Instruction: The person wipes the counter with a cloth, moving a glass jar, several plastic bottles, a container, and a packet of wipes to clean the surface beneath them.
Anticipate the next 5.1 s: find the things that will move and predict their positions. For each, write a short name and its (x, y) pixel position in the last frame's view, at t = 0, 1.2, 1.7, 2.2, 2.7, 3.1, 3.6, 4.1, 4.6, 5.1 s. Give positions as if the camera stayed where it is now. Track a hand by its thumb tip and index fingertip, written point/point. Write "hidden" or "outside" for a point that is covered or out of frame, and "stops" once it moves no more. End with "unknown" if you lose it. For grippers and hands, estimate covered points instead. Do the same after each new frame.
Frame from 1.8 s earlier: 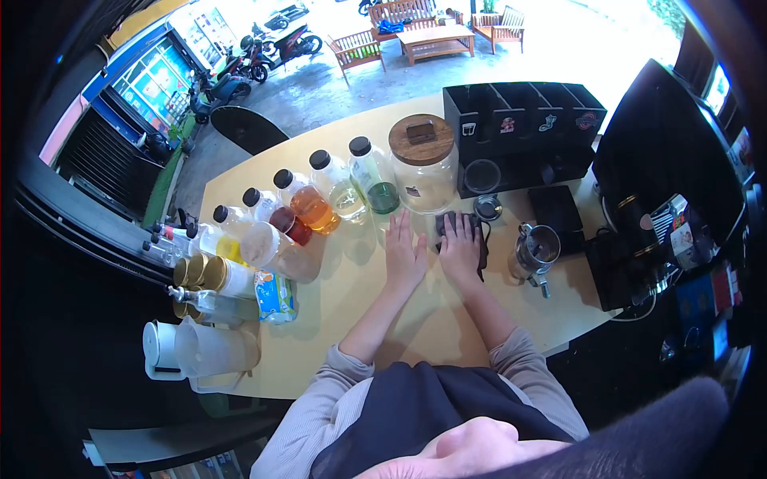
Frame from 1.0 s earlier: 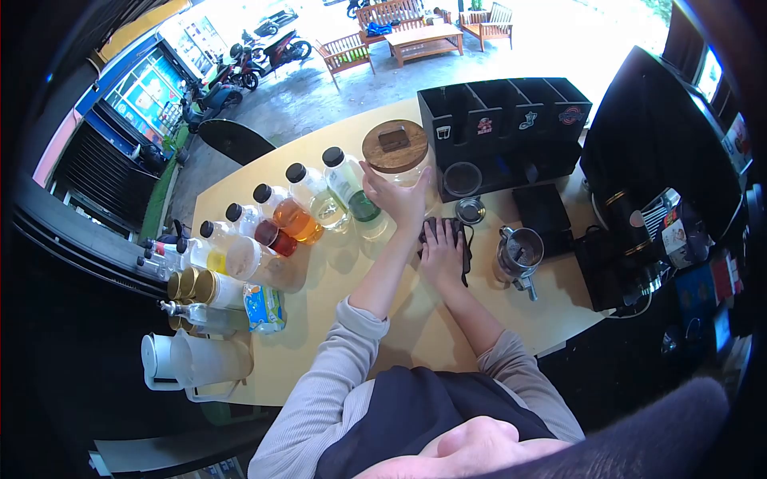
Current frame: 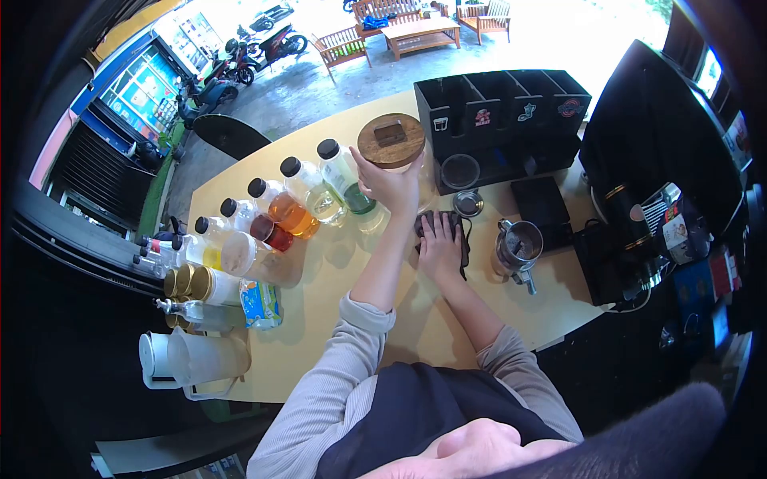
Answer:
glass jar with wooden lid: (394, 162) (343, 239) (328, 249) (331, 249) (331, 249) (330, 249) (328, 248) (328, 247) (328, 247) (348, 237)
dark cloth: (441, 235) (444, 249) (407, 195) (405, 197) (408, 177) (406, 235) (401, 212) (415, 187) (415, 226) (438, 219)
left hand: (422, 151)/(348, 146) (365, 253)/(289, 234) (348, 265)/(277, 247) stops
right hand: (424, 237)/(427, 214) (426, 261)/(426, 237) (391, 203)/(392, 181) (393, 207)/(390, 189) (395, 186)/(393, 170) (398, 253)/(388, 235) (393, 227)/(384, 212) (400, 193)/(401, 173) (409, 242)/(399, 224) (426, 228)/(420, 209)

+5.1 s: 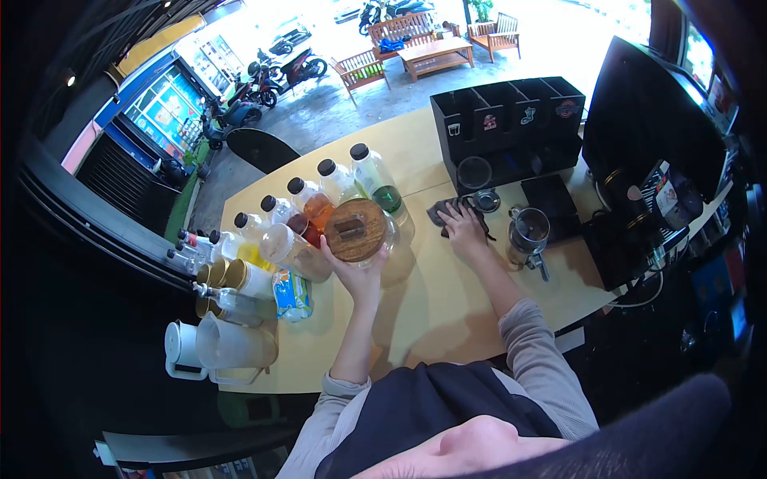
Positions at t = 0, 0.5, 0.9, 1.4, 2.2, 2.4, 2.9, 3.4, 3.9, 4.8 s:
glass jar with wooden lid: (378, 227) (396, 217) (416, 189) (420, 167) (418, 159) stops
dark cloth: (457, 216) (464, 257) (463, 257) (461, 255) (460, 254) (460, 255) (461, 259) (439, 242) (431, 241) (416, 255)
right hand: (447, 223)/(441, 207) (458, 274)/(447, 261) unknown

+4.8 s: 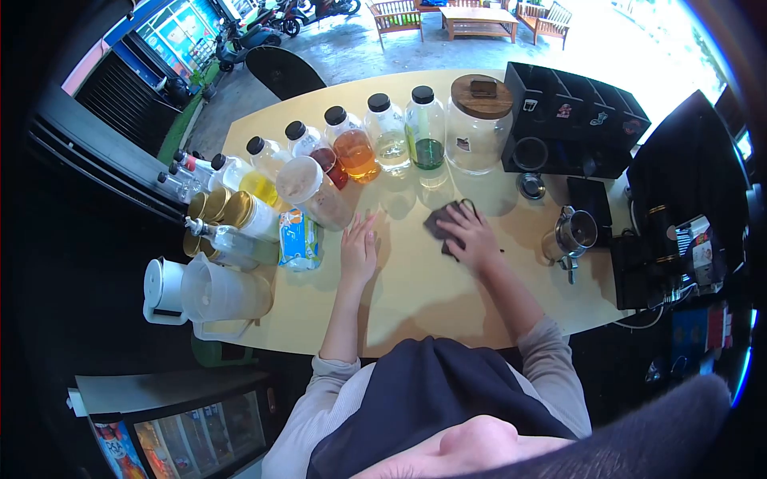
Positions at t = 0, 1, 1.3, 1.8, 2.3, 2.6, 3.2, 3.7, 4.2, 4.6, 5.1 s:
dark cloth: (453, 224) (461, 216) (461, 215) (462, 215) (462, 216) (461, 217) (462, 217) (459, 216) (435, 204) (431, 201) (461, 204)
plastic bottle of green syrup: (425, 131) (425, 131) (430, 130) (433, 130) (432, 142) (429, 154) (413, 178) (401, 199) (398, 200) (396, 201) (389, 211)
left hand: (370, 228)/(373, 214) (439, 126)/(414, 96) (445, 98)/(428, 75) (444, 99)/(435, 85) (444, 113)/(438, 98) (442, 124)/(434, 110) (426, 150)/(417, 137) (409, 174)/(400, 161) unknown
right hand: (451, 240)/(442, 219) (454, 235)/(452, 210) (455, 236)/(452, 210) (454, 234)/(452, 210) (455, 235)/(451, 211) (454, 236)/(451, 211) (454, 235)/(451, 211) (452, 231)/(446, 210) (429, 214)/(422, 198) (425, 213)/(418, 196) (446, 219)/(456, 186)

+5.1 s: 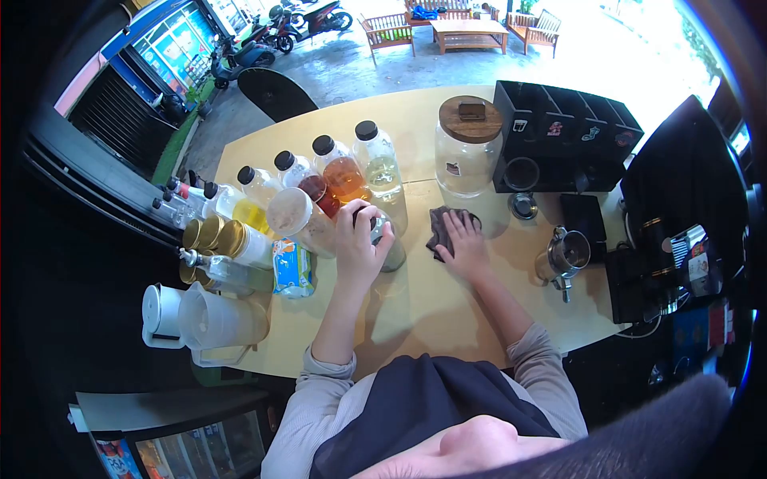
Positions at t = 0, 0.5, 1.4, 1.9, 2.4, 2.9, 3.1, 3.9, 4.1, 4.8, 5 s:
dark cloth: (452, 229) (424, 207) (434, 241) (421, 195) (422, 187) (446, 243) (440, 217) (410, 215) (399, 233) (464, 238) (435, 237)
plastic bottle of green syrup: (379, 241) (381, 238) (381, 236) (380, 238) (381, 240) (381, 239) (381, 239) (372, 251) stops
left hand: (386, 223)/(376, 210) (388, 222)/(378, 209) (388, 221)/(378, 209) (387, 222)/(377, 208) (388, 222)/(377, 209) (387, 221)/(377, 210) (387, 222)/(377, 212) (376, 244)/(367, 234) stops
right hand: (438, 244)/(447, 211) (406, 225)/(415, 196) (421, 267)/(423, 235) (409, 208)/(411, 185) (410, 197)/(414, 177) (438, 264)/(435, 238) (428, 232)/(430, 208) (407, 231)/(399, 211) (401, 244)/(387, 236) (454, 253)/(455, 233) (423, 254)/(426, 230)

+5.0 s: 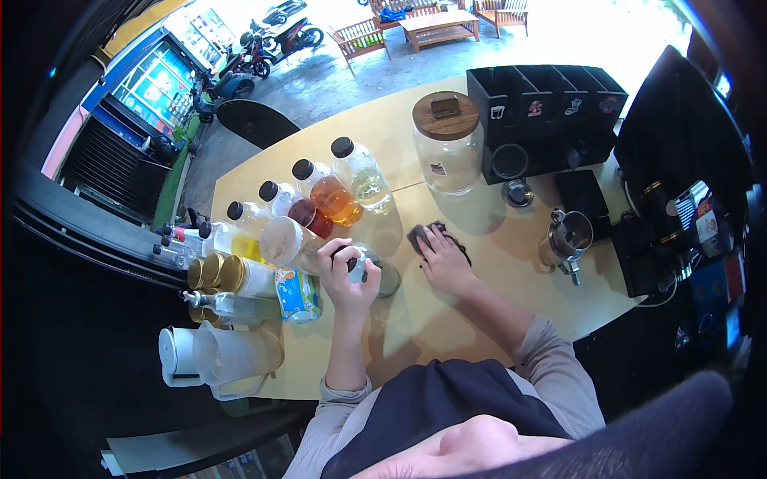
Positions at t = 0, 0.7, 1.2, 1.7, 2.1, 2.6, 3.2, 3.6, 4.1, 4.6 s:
dark cloth: (431, 241) (414, 189) (455, 250) (456, 251) (456, 251) (456, 250) (447, 241) (387, 262) (419, 238) (391, 271)
plastic bottle of green syrup: (369, 271) (369, 268) (389, 243) (403, 199) (405, 181) (406, 169) stops
left hand: (366, 257)/(356, 252) (367, 258)/(356, 251) (392, 226)/(382, 215) (409, 170)/(399, 157) (409, 147)/(403, 136) (405, 134)/(404, 122) (366, 264)/(373, 245) (335, 296)/(341, 281) (344, 287)/(349, 274) (349, 260)/(355, 247)
right hand: (422, 260)/(422, 235) (400, 197)/(405, 177) (453, 269)/(443, 249) (453, 271)/(445, 251) (454, 270)/(446, 252) (453, 270)/(446, 252) (438, 254)/(433, 225) (382, 278)/(368, 263) (415, 255)/(402, 240) (396, 288)/(380, 279)

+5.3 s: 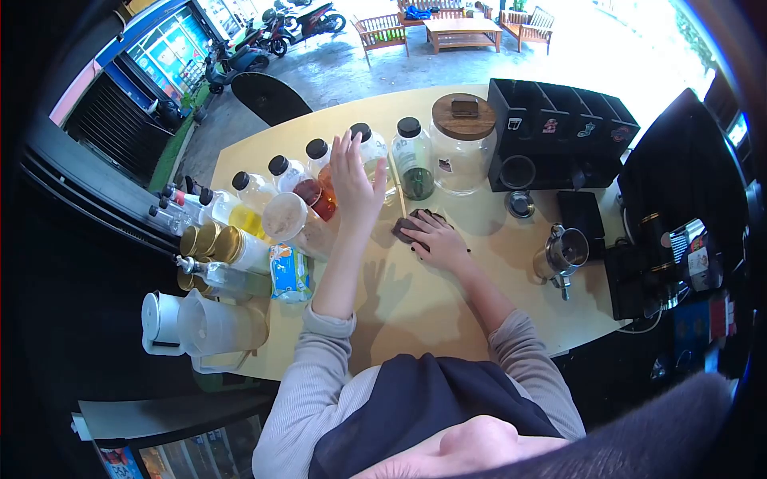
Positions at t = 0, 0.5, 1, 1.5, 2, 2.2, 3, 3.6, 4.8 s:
dark cloth: (418, 228) (418, 227) (418, 227) (419, 228) (418, 229) (419, 229) (401, 250) (405, 241) (367, 227)
plastic bottle of pale clear syrup: (374, 162) (377, 165) (377, 174) (372, 203) (363, 234) (359, 252) (343, 265) (328, 275) (328, 276)
left hand: (382, 156)/(358, 133) (385, 138)/(364, 119) (382, 146)/(364, 127) (379, 177)/(359, 155) (366, 215)/(346, 194) (362, 236)/(342, 215) (325, 237)/(339, 245) (302, 248)/(317, 262) (296, 248)/(313, 259)
right hand: (414, 242)/(405, 228) (414, 242)/(405, 228) (415, 242)/(409, 230) (415, 242)/(409, 231) (416, 240)/(409, 229) (416, 240)/(409, 230) (400, 267)/(392, 252) (405, 260)/(397, 244) (357, 243)/(353, 224)

